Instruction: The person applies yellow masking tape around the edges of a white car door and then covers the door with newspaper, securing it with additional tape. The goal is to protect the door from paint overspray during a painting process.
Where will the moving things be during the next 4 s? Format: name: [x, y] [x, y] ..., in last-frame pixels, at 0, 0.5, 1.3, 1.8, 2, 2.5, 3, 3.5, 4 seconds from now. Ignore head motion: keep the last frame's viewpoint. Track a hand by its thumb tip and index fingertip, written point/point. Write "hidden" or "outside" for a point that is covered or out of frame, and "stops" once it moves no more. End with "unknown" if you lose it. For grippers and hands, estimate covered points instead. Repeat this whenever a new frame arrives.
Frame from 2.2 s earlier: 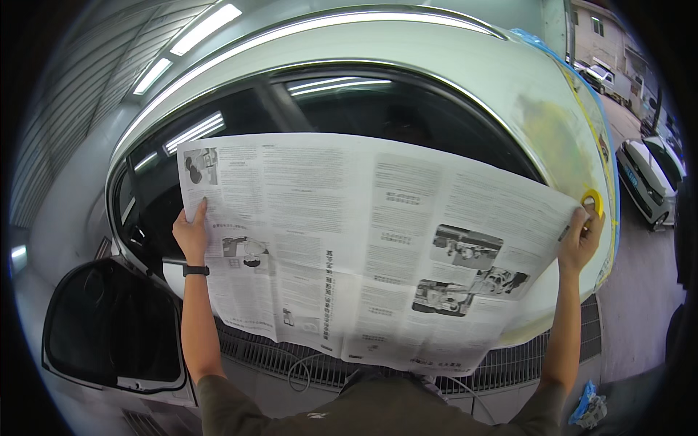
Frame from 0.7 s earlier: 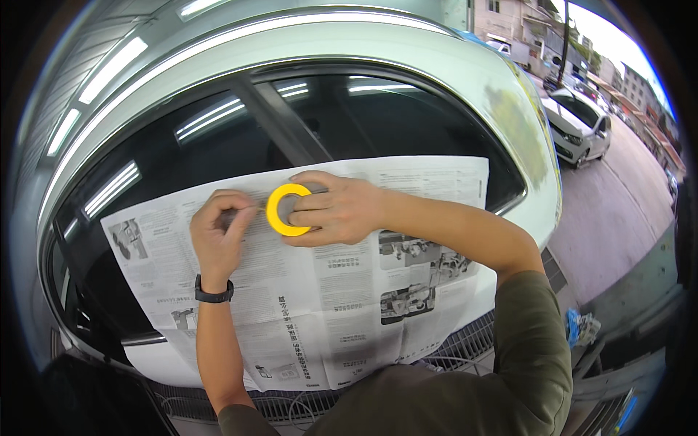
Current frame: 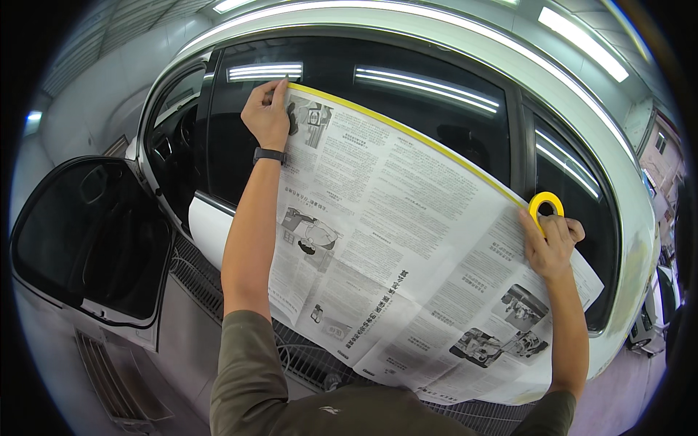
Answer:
newspaper sheet: [409, 256] [422, 253] [445, 273] [466, 282] [469, 282] [488, 290] [483, 291] [483, 310] [456, 323]
yellow masking tape roll: [546, 210] [553, 206] [548, 211] [589, 256] [588, 254] [608, 291] [605, 292] [603, 370] [604, 413]
left hand: [286, 83]/[281, 84] [281, 80]/[272, 70] [495, 229]/[495, 172] [508, 244]/[523, 200] [523, 258]/[540, 212] [541, 276]/[565, 239] [577, 303]/[597, 279] [553, 267]/[575, 254] [557, 338]/[555, 332]
right hand: [528, 225]/[523, 208] [531, 224]/[527, 203] [530, 226]/[530, 206] [572, 250]/[578, 235] [573, 252]/[579, 239] [598, 283]/[602, 276] [596, 282]/[601, 279] [591, 360]/[594, 361] [613, 398]/[617, 392]

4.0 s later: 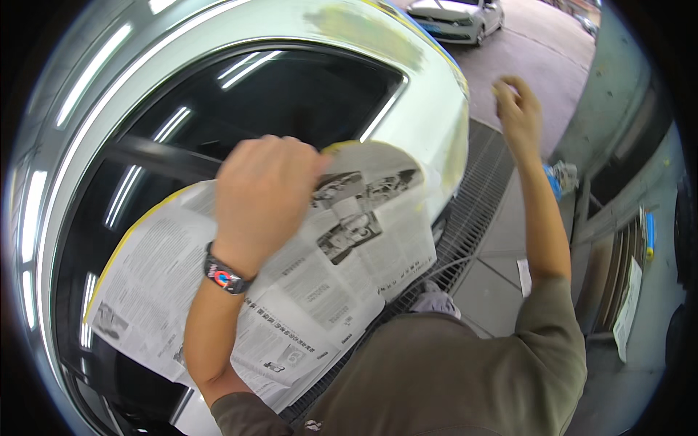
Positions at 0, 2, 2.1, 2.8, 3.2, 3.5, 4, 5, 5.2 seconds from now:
newspaper sheet: [273, 278] [270, 238] [270, 244] [248, 248] [250, 243] [255, 233] [270, 221] [291, 206] [296, 194]
yellow masking tape roll: [503, 100] [416, 30] [419, 33] [421, 14] [414, 19] [411, 23] [423, 36] [429, 92] [461, 75]
left hand: [328, 169]/[313, 175] [70, 300]/[66, 303] [72, 297]/[69, 301] [79, 289]/[78, 293] [101, 283]/[88, 269] [117, 256]/[98, 237] [170, 198]/[148, 163] [216, 161]/[206, 126] [211, 164]/[202, 130]
right hand: [487, 86]/[484, 78] [412, 43]/[407, 41] [414, 42]/[410, 39] [418, 23]/[421, 25] [406, 33]/[414, 35] [404, 41]/[417, 45] [412, 49]/[423, 59] [427, 91]/[432, 93] [453, 80]/[450, 78]

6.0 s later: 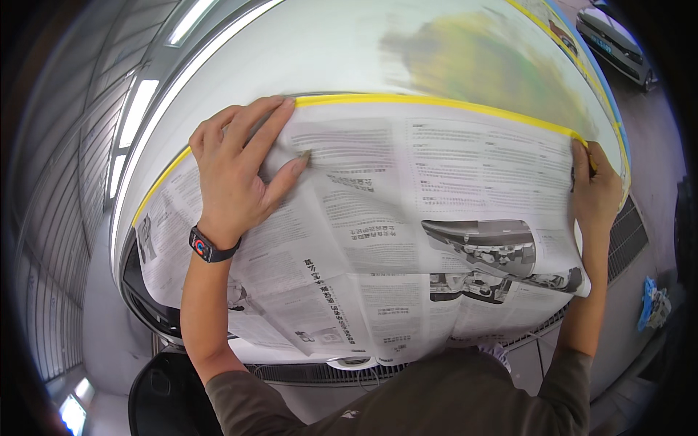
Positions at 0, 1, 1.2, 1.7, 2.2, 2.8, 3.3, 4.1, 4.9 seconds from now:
newspaper sheet: [354, 234] [418, 249] [422, 250] [428, 244] [422, 248] [405, 237] [364, 237] [338, 249] [322, 255]
yellow masking tape roll: [583, 145] [571, 170] [570, 167] [567, 169] [581, 200] [587, 209] [583, 226] [575, 252] [538, 238]
left hand: [300, 161]/[291, 106] [460, 188]/[473, 131] [481, 197]/[501, 145] [521, 206]/[541, 166] [535, 204]/[551, 171] [321, 231]/[323, 174] [355, 362]/[352, 349] [349, 388]/[350, 371] [322, 389]/[320, 377]
right hand: [577, 144]/[580, 144] [542, 174]/[544, 179] [542, 172]/[541, 179] [535, 174]/[533, 180] [548, 207]/[552, 203] [561, 229]/[562, 215] [548, 312]/[539, 290] [561, 220]/[552, 220] [522, 202]/[519, 212]

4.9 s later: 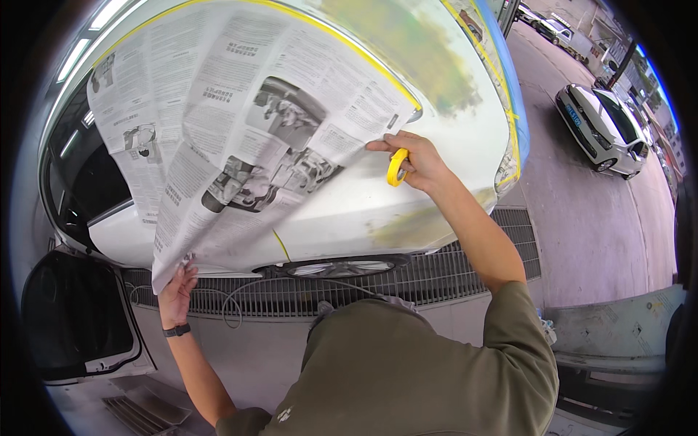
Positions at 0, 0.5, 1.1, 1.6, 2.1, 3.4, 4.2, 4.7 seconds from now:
newspaper sheet: [218, 125] [222, 124] [218, 131] [215, 121] [201, 123] [222, 114] [229, 97] [230, 88]
yellow masking tape roll: [398, 168] [388, 161] [335, 158] [343, 169] [338, 164] [420, 147] [417, 151] [404, 150]
left hand: [178, 270]/[180, 259] [166, 244]/[157, 233] [125, 229]/[132, 207] [141, 214]/[144, 204] [152, 206]/[153, 205] [202, 173]/[209, 177] [203, 170]/[200, 181] [205, 180]/[197, 173]
right hand: [390, 134]/[385, 141] [387, 135]/[380, 133] [325, 123]/[328, 131] [327, 138]/[334, 140] [324, 131]/[329, 137] [414, 112]/[413, 121] [426, 120]/[421, 115] [415, 119]/[410, 115]

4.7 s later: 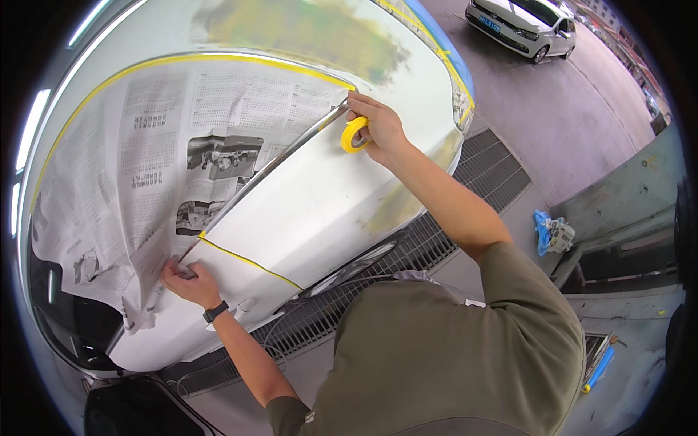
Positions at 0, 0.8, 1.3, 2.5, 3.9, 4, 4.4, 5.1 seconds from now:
newspaper sheet: [158, 163] [153, 168] [157, 179] [164, 183] [156, 172] [156, 172] [165, 191] [169, 206]
yellow masking tape roll: [356, 135] [361, 126] [372, 123] [369, 133] [377, 155] [376, 156] [363, 237] [229, 234]
left hand: [184, 261]/[172, 259] [178, 267]/[177, 254] [209, 259]/[194, 241] [220, 252]/[202, 233] stops
right hand: [351, 100]/[344, 99] [338, 103]/[346, 111] [348, 100]/[354, 107] [352, 142]/[355, 126] [352, 148]/[335, 109] [353, 145]/[336, 108] [358, 236]/[334, 219] [246, 246]/[235, 244]

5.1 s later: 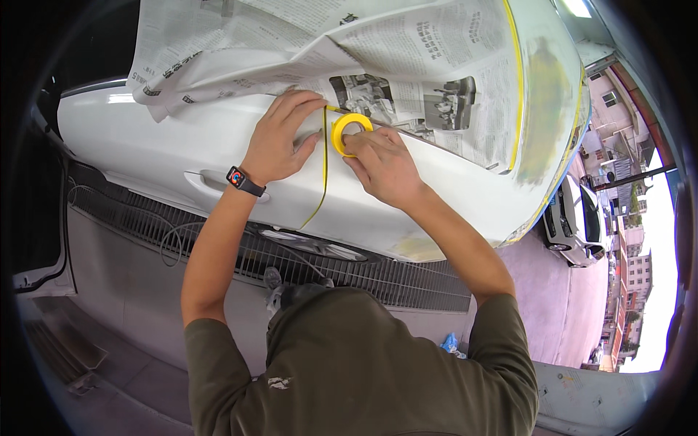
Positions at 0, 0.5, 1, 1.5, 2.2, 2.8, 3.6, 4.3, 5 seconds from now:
newspaper sheet: [316, 49] [315, 51] [317, 48] [359, 18] [359, 18] [359, 18] [359, 18] [359, 18] [344, 24]
yellow masking tape roll: [352, 135] [339, 131] [405, 128] [404, 127] [403, 130] [477, 159] [512, 179] [508, 196] [457, 162]
left hand: [316, 133]/[324, 101] [316, 123]/[311, 117] [324, 106]/[316, 107] [332, 108]/[313, 97] [354, 152]/[351, 112] [390, 165]/[393, 126] [446, 185]/[458, 152] [467, 202]/[484, 178] [160, 120]/[154, 98]
right hand: [348, 159]/[350, 149] [340, 156]/[330, 140] [400, 145]/[369, 120] [396, 143]/[367, 119] [396, 151]/[378, 126] [464, 161]/[462, 153] [498, 175]/[499, 170] [495, 200]/[498, 192] [423, 179]/[426, 158]

